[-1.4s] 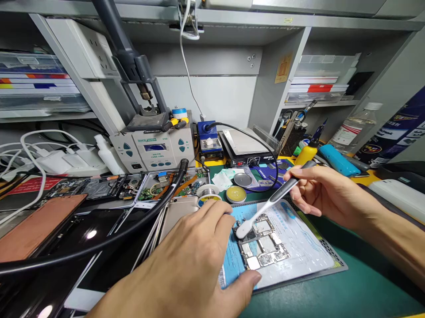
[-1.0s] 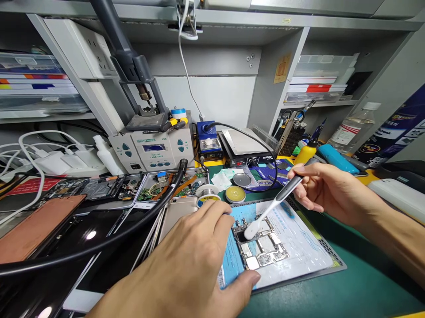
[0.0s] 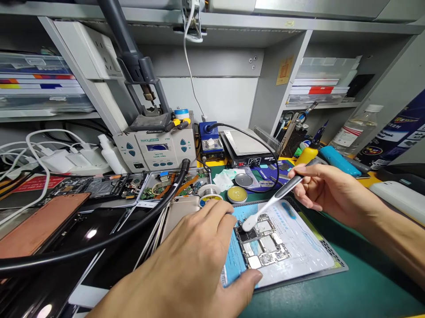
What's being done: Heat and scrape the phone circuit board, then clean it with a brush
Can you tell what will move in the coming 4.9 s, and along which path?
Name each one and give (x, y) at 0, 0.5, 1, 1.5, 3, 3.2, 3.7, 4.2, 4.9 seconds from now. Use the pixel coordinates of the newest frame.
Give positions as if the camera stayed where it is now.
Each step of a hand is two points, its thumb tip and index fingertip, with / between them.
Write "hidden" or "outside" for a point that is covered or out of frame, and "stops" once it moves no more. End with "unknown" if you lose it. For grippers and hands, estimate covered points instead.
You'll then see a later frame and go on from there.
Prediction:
right hand: (295, 169)/(289, 177) (296, 170)/(291, 177) (294, 171)/(289, 178) (294, 170)/(290, 178) (292, 173)/(288, 184) (296, 173)/(297, 184) (297, 170)/(292, 178) (296, 172)/(291, 182) (297, 171)/(295, 180)

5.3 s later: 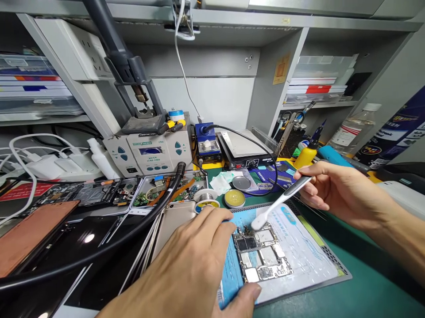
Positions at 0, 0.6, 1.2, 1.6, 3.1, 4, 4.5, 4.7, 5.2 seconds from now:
white and grey toothbrush: (284, 197) (279, 206) (287, 205) (288, 204) (283, 202) (277, 202) (282, 192) (285, 187) (286, 186)
left hand: (244, 284)/(239, 236) (260, 276)/(257, 222) (241, 282)/(241, 230) (241, 279)/(242, 232) (242, 276)/(237, 242) (246, 278)/(239, 241) (261, 259)/(254, 221) (250, 254)/(250, 221) (298, 273)/(249, 221)
right hand: (298, 170)/(313, 185) (297, 173)/(295, 185) (299, 173)/(298, 185) (299, 173)/(301, 185) (294, 173)/(299, 184) (293, 174)/(302, 187) (301, 167)/(306, 176) (306, 163)/(318, 175) (309, 159)/(313, 168)

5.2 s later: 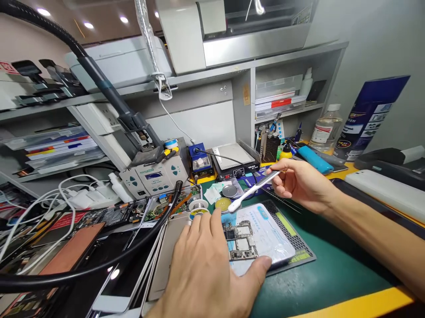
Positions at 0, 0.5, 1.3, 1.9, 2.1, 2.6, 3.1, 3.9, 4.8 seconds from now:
white and grey toothbrush: (254, 188) (254, 187) (251, 194) (251, 199) (251, 202) (251, 200) (253, 194) (260, 195) (260, 196)
phone circuit board: (239, 241) (239, 241) (227, 246) (226, 248) (226, 248) (224, 247) (224, 238) (230, 243) (229, 242)
left hand: (255, 253)/(226, 220) (255, 249)/(224, 230) (215, 266)/(220, 221) (215, 254)/(215, 218) (217, 252)/(215, 217) (204, 257)/(213, 218) (218, 257)/(219, 217) (219, 261)/(219, 223) (215, 255)/(220, 227)
right hand: (268, 164)/(270, 171) (270, 156)/(268, 167) (262, 172)/(273, 178) (254, 183)/(261, 189) (253, 183)/(261, 192) (255, 182)/(264, 190) (256, 177)/(270, 186) (259, 176)/(273, 184) (261, 176)/(273, 185)

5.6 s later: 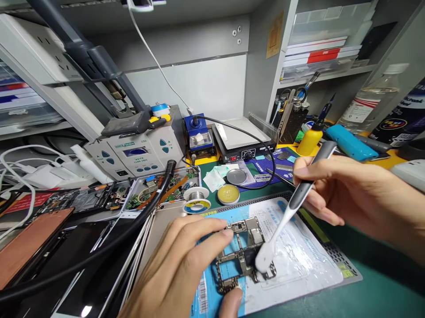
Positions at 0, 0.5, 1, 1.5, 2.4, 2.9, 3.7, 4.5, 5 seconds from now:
white and grey toothbrush: (292, 208) (293, 181) (294, 181) (294, 180) (291, 180) (291, 179) (290, 179) (288, 184) (293, 186)
phone circuit board: (242, 254) (241, 253) (241, 252) (238, 249) (237, 257) (251, 264) (251, 264) (247, 255) (248, 255)
left hand: (224, 277)/(227, 229) (223, 275)/(231, 232) (222, 275)/(230, 233) (229, 286)/(227, 220) (224, 276)/(231, 217) (231, 280)/(239, 219) (234, 275)/(247, 215) (219, 269)/(231, 227) (219, 269)/(231, 232)
right hand: (298, 163)/(317, 183) (305, 155)/(327, 170) (306, 155)/(330, 169) (304, 155)/(325, 167) (301, 156)/(323, 170) (302, 156)/(323, 170) (298, 155)/(320, 172) (294, 162)/(314, 176) (298, 163)/(315, 176)

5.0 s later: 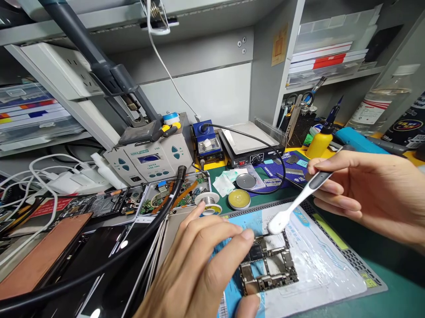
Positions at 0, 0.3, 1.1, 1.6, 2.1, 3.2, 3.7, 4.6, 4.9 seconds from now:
white and grey toothbrush: (307, 190) (307, 193) (303, 212) (303, 204) (297, 202) (297, 196) (292, 195) (298, 191) (293, 209)
left hand: (235, 275)/(248, 237) (235, 274)/(250, 237) (234, 275)/(250, 237) (237, 277)/(250, 236) (237, 279)/(247, 237) (244, 287)/(246, 235) stops
right hand: (312, 166)/(331, 179) (315, 166)/(336, 183) (312, 181)/(319, 195) (313, 175)/(325, 198) (307, 175)/(319, 206) (303, 176)/(318, 199) (300, 175)/(312, 204) (306, 170)/(317, 192) (301, 179)/(307, 200)

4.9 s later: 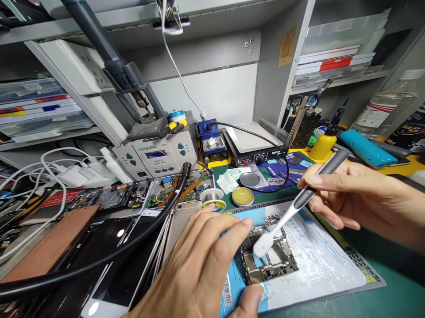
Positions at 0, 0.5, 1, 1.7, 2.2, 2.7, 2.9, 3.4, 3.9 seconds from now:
white and grey toothbrush: (297, 205) (306, 197) (308, 200) (307, 207) (305, 191) (305, 200) (302, 190) (299, 196) (297, 206)
left hand: (247, 274)/(252, 225) (244, 271)/(253, 228) (241, 269)/(253, 230) (240, 271)/(253, 233) (243, 270)/(253, 229) (241, 267)/(251, 225) (242, 273)/(248, 224) (235, 271)/(245, 222) (235, 271)/(243, 222)
right hand: (306, 177)/(311, 198) (312, 172)/(323, 193) (314, 172)/(324, 191) (322, 172)/(324, 190) (320, 169)/(325, 190) (314, 171)/(323, 193) (312, 168)/(326, 195) (307, 174)/(313, 194) (305, 182)/(307, 197)

